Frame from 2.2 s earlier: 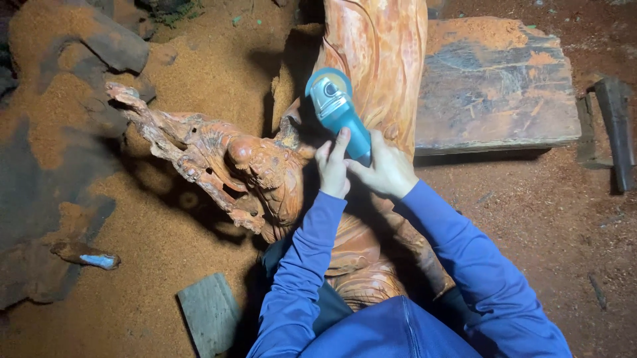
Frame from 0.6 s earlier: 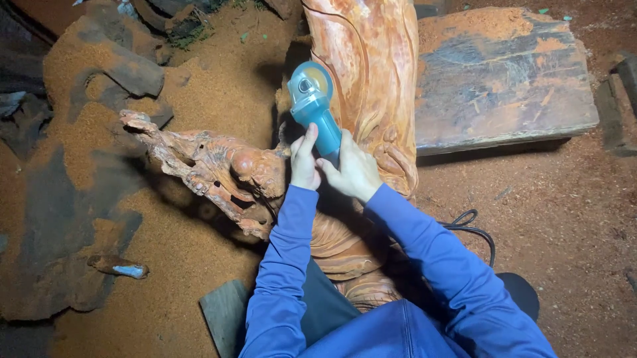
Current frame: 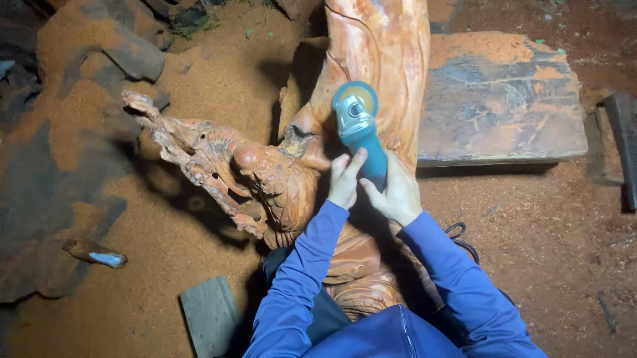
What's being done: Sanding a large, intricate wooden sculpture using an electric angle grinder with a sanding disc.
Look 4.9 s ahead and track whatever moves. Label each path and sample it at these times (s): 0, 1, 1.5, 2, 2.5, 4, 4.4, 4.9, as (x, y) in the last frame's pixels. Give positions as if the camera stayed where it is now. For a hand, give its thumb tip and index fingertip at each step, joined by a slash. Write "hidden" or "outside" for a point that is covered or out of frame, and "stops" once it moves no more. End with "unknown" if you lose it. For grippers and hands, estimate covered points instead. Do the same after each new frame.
teal angle grinder with sanding disc: (361, 134) (367, 142) (373, 140) (385, 135) (394, 135) (392, 98) (457, 168) (390, 172)
left hand: (371, 148)/(356, 154) (375, 152)/(377, 160) (382, 154)/(385, 159) (396, 152)/(397, 153) (406, 153)/(403, 149) (407, 109)/(406, 117) (461, 192)/(447, 185) (404, 184)/(399, 190)
right hand: (361, 182)/(380, 150) (371, 186)/(388, 151) (375, 185)/(390, 150) (392, 181)/(407, 145) (402, 177)/(419, 146) (395, 145)/(422, 124) (437, 208)/(461, 186) (399, 209)/(415, 183)

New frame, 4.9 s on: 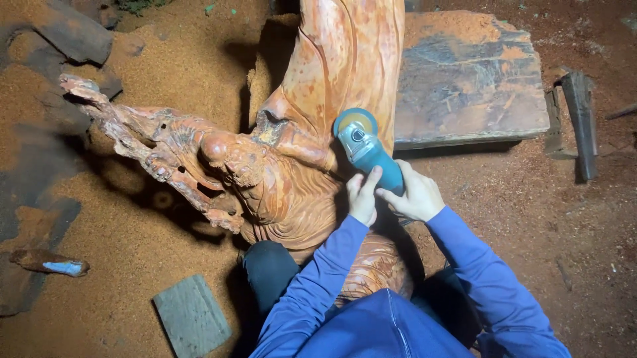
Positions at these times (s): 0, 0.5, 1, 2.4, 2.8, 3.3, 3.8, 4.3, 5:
teal angle grinder with sanding disc: (368, 155) (394, 126) (390, 119) (559, 179) (636, 174) (604, 195) (516, 162) (469, 141) (416, 159)
left hand: (382, 167)/(377, 173) (410, 137)/(401, 144) (409, 130)/(399, 132) (367, 235)/(351, 219) (363, 240)/(350, 218) (363, 247)/(349, 221) (371, 235)/(364, 215) (457, 176)/(437, 159) (428, 168)/(426, 177)
right hand: (380, 192)/(394, 165) (388, 166)/(403, 147) (387, 161)/(400, 141) (528, 206)/(535, 189) (597, 184)/(625, 175) (545, 194)/(580, 192) (480, 184)/(508, 168) (449, 164)/(460, 146) (419, 181)/(426, 166)

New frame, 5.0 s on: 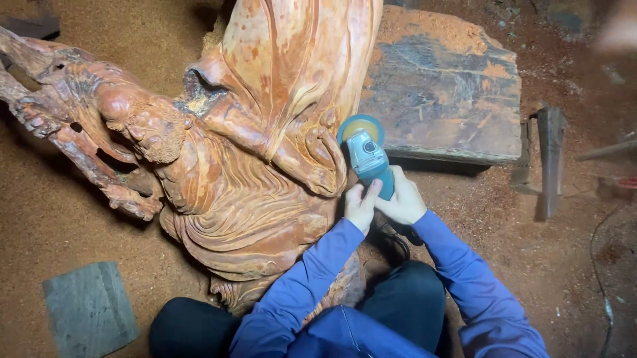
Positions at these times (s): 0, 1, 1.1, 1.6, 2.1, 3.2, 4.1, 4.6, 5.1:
teal angle grinder with sanding disc: (371, 164) (389, 146) (377, 149) (385, 138) (400, 142) (373, 144) (371, 125) (376, 116) (377, 107)
left hand: (382, 176)/(380, 187) (397, 156)/(390, 165) (390, 161)/(383, 172) (394, 151)/(385, 161) (390, 167)/(381, 155) (371, 340)/(388, 345) (377, 137)/(366, 133) (384, 120)/(363, 126) (375, 116)/(361, 121)
right hand: (370, 190)/(382, 175) (374, 172)/(393, 159) (371, 179)/(387, 163) (371, 165)/(388, 153) (380, 165)/(397, 151) (356, 172)/(379, 154) (358, 154)/(375, 139) (362, 145)/(378, 131) (367, 143)/(381, 120)

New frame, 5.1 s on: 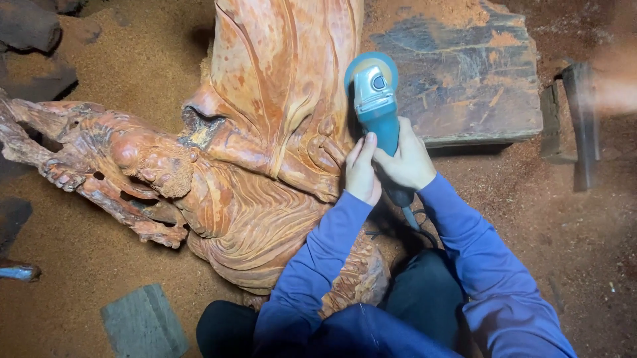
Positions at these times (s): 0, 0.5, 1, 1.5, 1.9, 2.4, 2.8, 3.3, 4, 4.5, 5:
teal angle grinder with sanding disc: (378, 114) (368, 114) (374, 99) (372, 80) (383, 70) (384, 61) (382, 54) (370, 46) (372, 36) (368, 10) outside
left hand: (376, 126)/(366, 129) (366, 124)/(369, 120) (373, 109)/(371, 108) (376, 89)/(370, 92) (391, 75)/(374, 86) (379, 84)/(387, 79) (376, 79)/(384, 72) (374, 61)/(367, 61) (379, 56)/(366, 57) (376, 35)/(365, 28) outside
right hand: (374, 153)/(385, 126) (365, 150)/(380, 119) (369, 134)/(382, 106) (371, 118)/(386, 92) (380, 108)/(392, 86) (376, 94)/(393, 84) (373, 88)/(393, 75) (365, 80)/(386, 57) (368, 73)/(387, 45) (363, 57)/(383, 29) (349, 14)/outside

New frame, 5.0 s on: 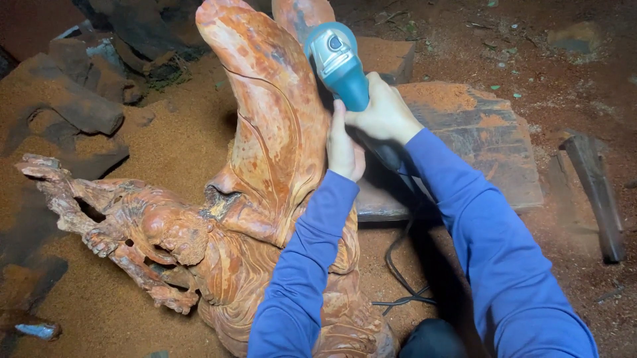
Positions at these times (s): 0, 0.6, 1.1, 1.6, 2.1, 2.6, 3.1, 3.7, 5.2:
teal angle grinder with sanding disc: (344, 76) (348, 69) (345, 46) (358, 70) (355, 80) (349, 98) (352, 91) (344, 105) (367, 97)
left hand: (339, 94)/(343, 90) (389, 141)/(357, 103) (390, 116)/(347, 83) (394, 140)/(359, 100) (387, 154)/(354, 111) (386, 168)/(349, 130) (389, 167)/(359, 127) (387, 170)/(354, 135) (399, 165)/(354, 125)
right hand: (338, 116)/(359, 92) (331, 99)/(357, 81) (327, 78)/(354, 79) (339, 93)/(357, 96) (338, 106)/(358, 95) (331, 126)/(353, 110) (336, 119)/(360, 104) (336, 137)/(358, 114) (352, 118)/(362, 116)

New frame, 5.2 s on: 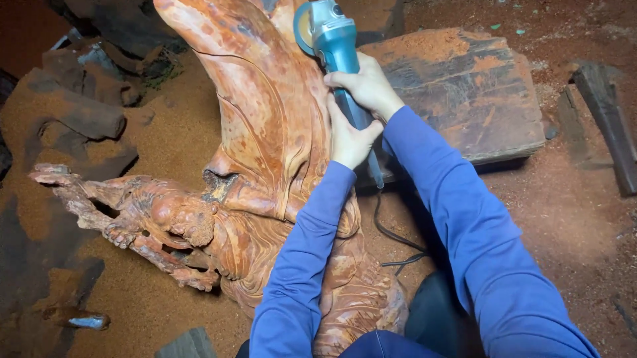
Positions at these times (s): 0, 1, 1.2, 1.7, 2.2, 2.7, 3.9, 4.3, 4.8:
teal angle grinder with sanding disc: (339, 55) (366, 102) (358, 100) (361, 89) (363, 96) (354, 120) (358, 113) (362, 118) (359, 112)
left hand: (381, 120)/(332, 87) (389, 158)/(354, 123) (387, 165)/(347, 128) (389, 154)/(349, 120) (385, 160)/(349, 126) (378, 180)/(343, 143) (378, 177)/(344, 142) (379, 181)/(345, 146) (380, 175)/(343, 141)
right hand: (328, 80)/(338, 76) (352, 112)/(359, 113) (346, 118)/(353, 117) (346, 108)/(361, 100) (350, 115)/(361, 104) (337, 129)/(352, 122) (342, 135)/(358, 124) (343, 140)/(358, 130) (343, 135)/(359, 123)

